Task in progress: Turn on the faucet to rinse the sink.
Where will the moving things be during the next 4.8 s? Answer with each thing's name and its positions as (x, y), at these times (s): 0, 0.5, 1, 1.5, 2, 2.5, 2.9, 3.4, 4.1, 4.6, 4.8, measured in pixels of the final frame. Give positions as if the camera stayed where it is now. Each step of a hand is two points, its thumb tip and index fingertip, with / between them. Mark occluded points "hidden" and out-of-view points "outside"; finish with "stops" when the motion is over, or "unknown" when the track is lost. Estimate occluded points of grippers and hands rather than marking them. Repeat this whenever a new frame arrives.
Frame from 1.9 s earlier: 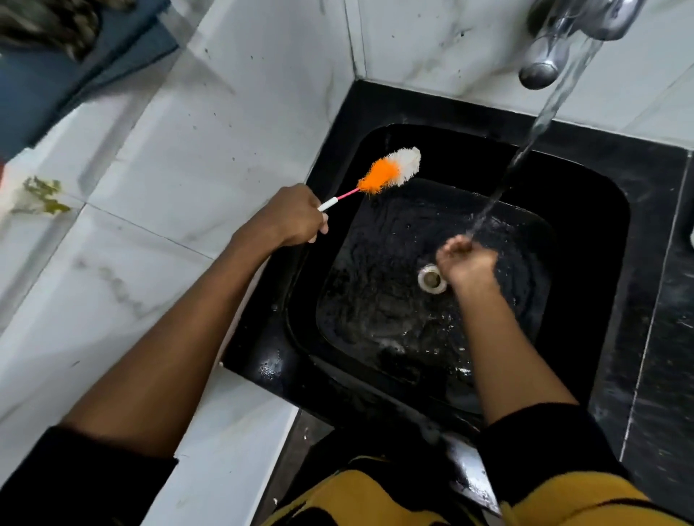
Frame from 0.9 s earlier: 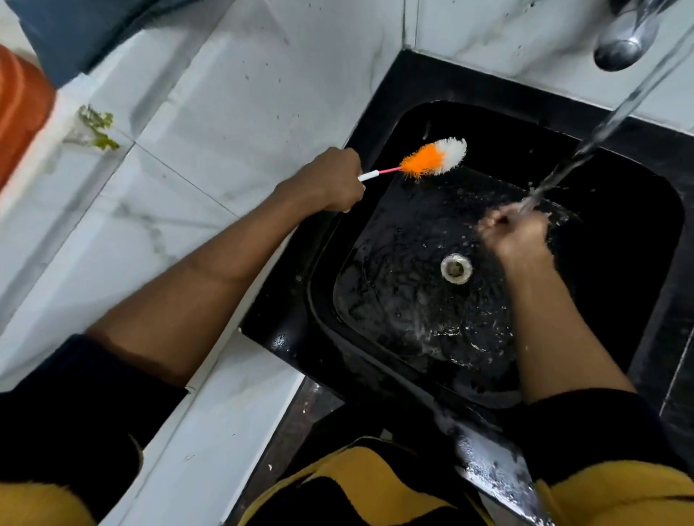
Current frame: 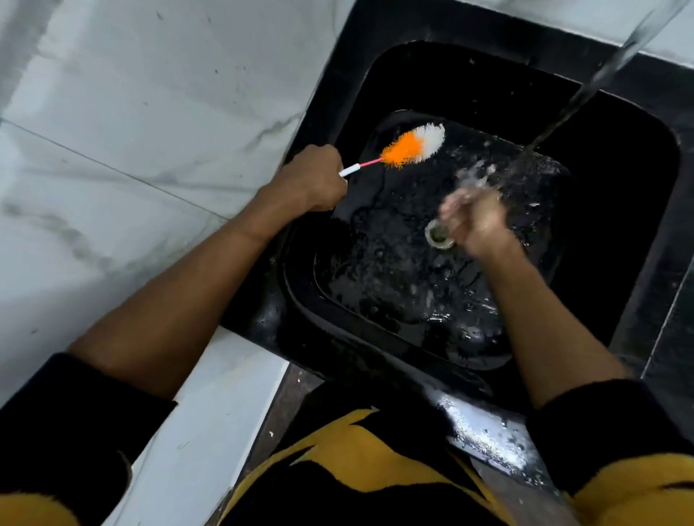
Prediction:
orange and white bottle brush: (374, 162) (378, 164) (381, 169) (394, 179) (396, 205) (385, 247) (377, 259) (367, 256) (359, 244) (359, 247) (359, 250)
left hand: (343, 184)/(336, 190) (351, 185)/(342, 193) (353, 191)/(346, 199) (366, 199)/(357, 209) (367, 226)/(358, 240) (358, 273)/(355, 287) (348, 284)/(350, 300) (341, 284)/(347, 299) (334, 271)/(339, 288) stops
right hand: (463, 193)/(454, 191) (468, 211)/(458, 205) (447, 334)/(448, 346) (471, 189)/(467, 189) (499, 233)/(492, 236) (461, 257)/(455, 269) (508, 239)/(491, 245) (515, 210)/(508, 198) (495, 180)/(494, 170) (602, 338)/(589, 348) (634, 276)/(661, 301)

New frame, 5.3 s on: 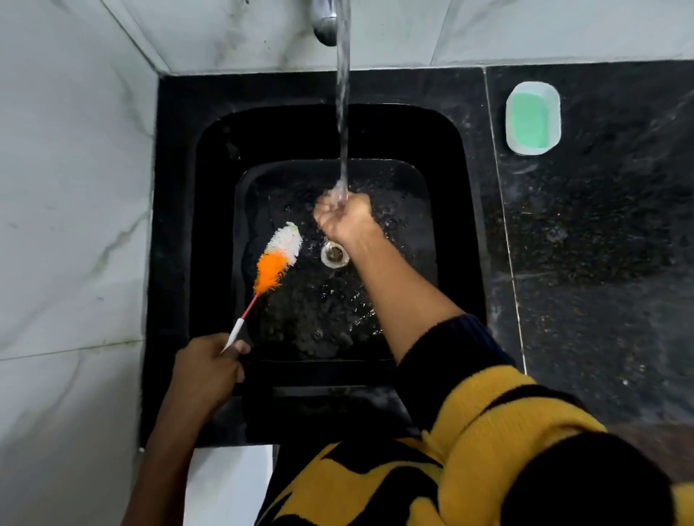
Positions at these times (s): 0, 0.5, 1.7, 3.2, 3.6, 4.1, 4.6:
orange and white bottle brush: (250, 305) (266, 305) (275, 307) (257, 322) (241, 330) (240, 328) (220, 333)
left hand: (238, 341)/(250, 355) (250, 338)/(262, 354) (262, 342)/(274, 355) (247, 364)/(259, 377) (236, 371)/(247, 383) (232, 371)/(247, 380) (214, 375)/(227, 383)
right hand: (339, 201)/(334, 195) (454, 251)/(440, 243) (342, 201)/(342, 199) (345, 188)/(332, 185) (345, 182)/(321, 181) (374, 168)/(359, 160) (318, 284)/(309, 299)

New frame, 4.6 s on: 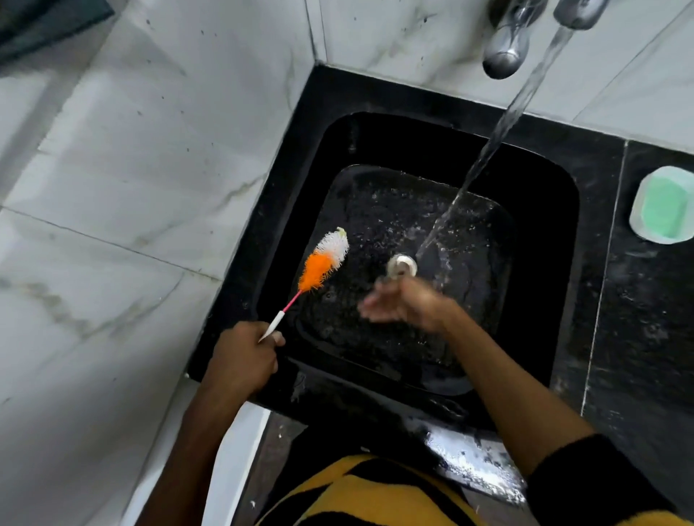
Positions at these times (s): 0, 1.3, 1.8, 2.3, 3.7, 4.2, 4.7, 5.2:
orange and white bottle brush: (293, 300) (339, 284) (333, 283) (319, 285) (301, 295) (323, 297) (334, 294) (326, 296)
left hand: (275, 335)/(285, 347) (318, 311)/(325, 324) (311, 312)/(318, 327) (299, 315)/(308, 329) (283, 327)/(293, 339) (305, 328)/(311, 342) (312, 324)/(321, 339) (307, 324)/(314, 341)
right hand: (386, 290)/(375, 301) (442, 250)/(425, 249) (493, 246)/(485, 233) (441, 238)/(433, 229) (437, 207)/(418, 200) (488, 288)/(487, 291) (435, 219)/(425, 217) (480, 217)/(480, 207)

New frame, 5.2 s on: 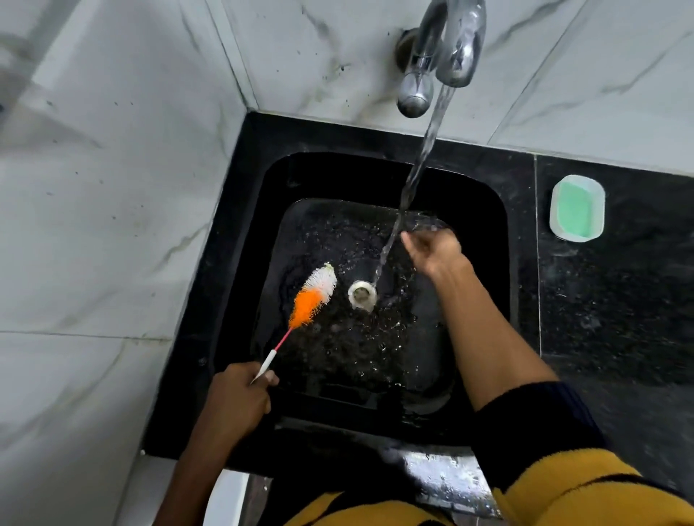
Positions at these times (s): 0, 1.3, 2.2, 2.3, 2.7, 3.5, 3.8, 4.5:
orange and white bottle brush: (284, 338) (281, 335) (275, 339) (276, 340) (273, 339) (288, 342) (318, 335) (431, 341)
left hand: (268, 371)/(277, 388) (265, 374)/(277, 386) (259, 376)/(272, 389) (260, 376)/(272, 389) (257, 374)/(268, 391) (270, 377)/(282, 394) (301, 372)/(308, 389) (415, 374)/(418, 400)
right hand: (424, 237)/(422, 228) (408, 117)/(394, 142) (395, 286)/(380, 285) (392, 295)/(381, 293) (393, 283)/(384, 277) (389, 291)/(381, 282) (396, 321)/(389, 320) (422, 347)/(421, 357)

